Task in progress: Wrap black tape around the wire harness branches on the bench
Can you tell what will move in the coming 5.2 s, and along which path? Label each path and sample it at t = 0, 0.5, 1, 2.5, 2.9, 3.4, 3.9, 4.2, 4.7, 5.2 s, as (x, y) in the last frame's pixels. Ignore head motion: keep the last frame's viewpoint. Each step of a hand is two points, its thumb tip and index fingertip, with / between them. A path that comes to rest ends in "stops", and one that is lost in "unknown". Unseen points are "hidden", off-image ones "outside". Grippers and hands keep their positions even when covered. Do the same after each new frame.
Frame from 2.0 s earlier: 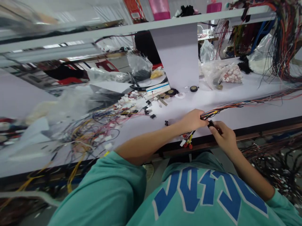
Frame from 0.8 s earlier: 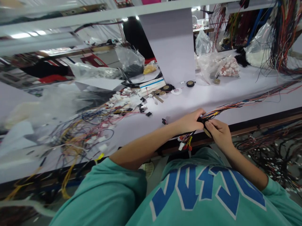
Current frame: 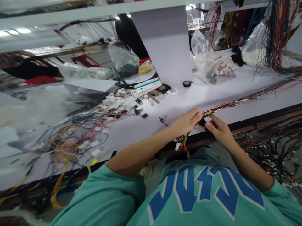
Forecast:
multicolored wire harness: (204, 116) (205, 115) (203, 118) (196, 110) (194, 109) (196, 111) (200, 110) (198, 111) (197, 113) (196, 109)
black tape roll: (203, 124) (203, 124) (201, 126) (190, 116) (187, 104) (189, 104) (194, 108) (194, 108) (198, 123) (189, 106)
left hand: (202, 114)/(198, 121) (203, 116)/(200, 121) (200, 120)/(197, 125) (193, 110)/(193, 114) (192, 110)/(195, 114) (197, 111)/(194, 114) (197, 119)/(195, 116) (196, 117)/(195, 115) (194, 117)/(192, 112) (192, 111)/(191, 116)
right hand: (205, 124)/(204, 117) (206, 114)/(208, 119) (204, 113)/(206, 121) (194, 112)/(194, 111) (192, 109)/(194, 108) (196, 113)/(196, 109) (197, 115)/(199, 113) (193, 111)/(191, 97) (200, 117)/(198, 119) (192, 109)/(190, 108)

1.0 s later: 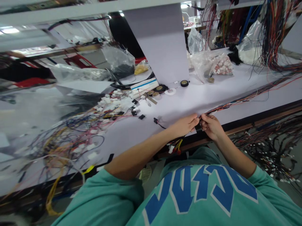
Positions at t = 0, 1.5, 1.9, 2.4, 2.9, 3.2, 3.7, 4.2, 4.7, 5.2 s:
multicolored wire harness: (201, 117) (193, 110) (192, 109) (194, 111) (198, 110) (195, 110) (195, 113) (193, 109) stops
black tape roll: (199, 126) (188, 116) (184, 104) (187, 104) (191, 108) (192, 107) (196, 123) (186, 106) (191, 106) (194, 118)
left hand: (198, 119)/(195, 125) (191, 110)/(191, 113) (190, 110)/(192, 114) (195, 111)/(192, 114) (195, 118)/(193, 116) (194, 117)/(192, 115) (192, 117)/(190, 112) (190, 111)/(189, 116) (192, 113)/(189, 113) (189, 112)/(190, 112)
right hand: (201, 113)/(204, 120) (191, 111)/(191, 110) (189, 108)/(191, 108) (194, 113)/(194, 109) (195, 114)/(196, 113) (191, 111)/(188, 96) (197, 117)/(196, 119) (189, 109)/(188, 108) (192, 111)/(196, 102) (193, 117)/(193, 116)

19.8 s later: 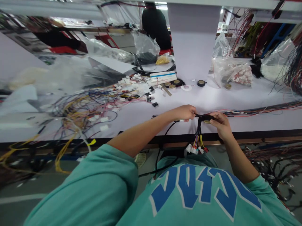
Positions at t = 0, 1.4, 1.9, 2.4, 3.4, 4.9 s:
multicolored wire harness: (201, 117) (206, 110) (208, 109) (206, 109) (202, 110) (202, 118)
black tape roll: (207, 119) (201, 106) (205, 103) (211, 117) (198, 114) (193, 122)
left hand: (195, 117)/(197, 118) (203, 113)/(200, 113) (204, 112)/(205, 112) (202, 111)/(206, 111) (194, 116)/(197, 110) (192, 125)/(190, 122)
right hand: (210, 120)/(211, 116) (204, 111)/(205, 107) (213, 110)/(213, 107) (211, 117)/(210, 114) (199, 114)/(201, 113) (201, 123)/(197, 120)

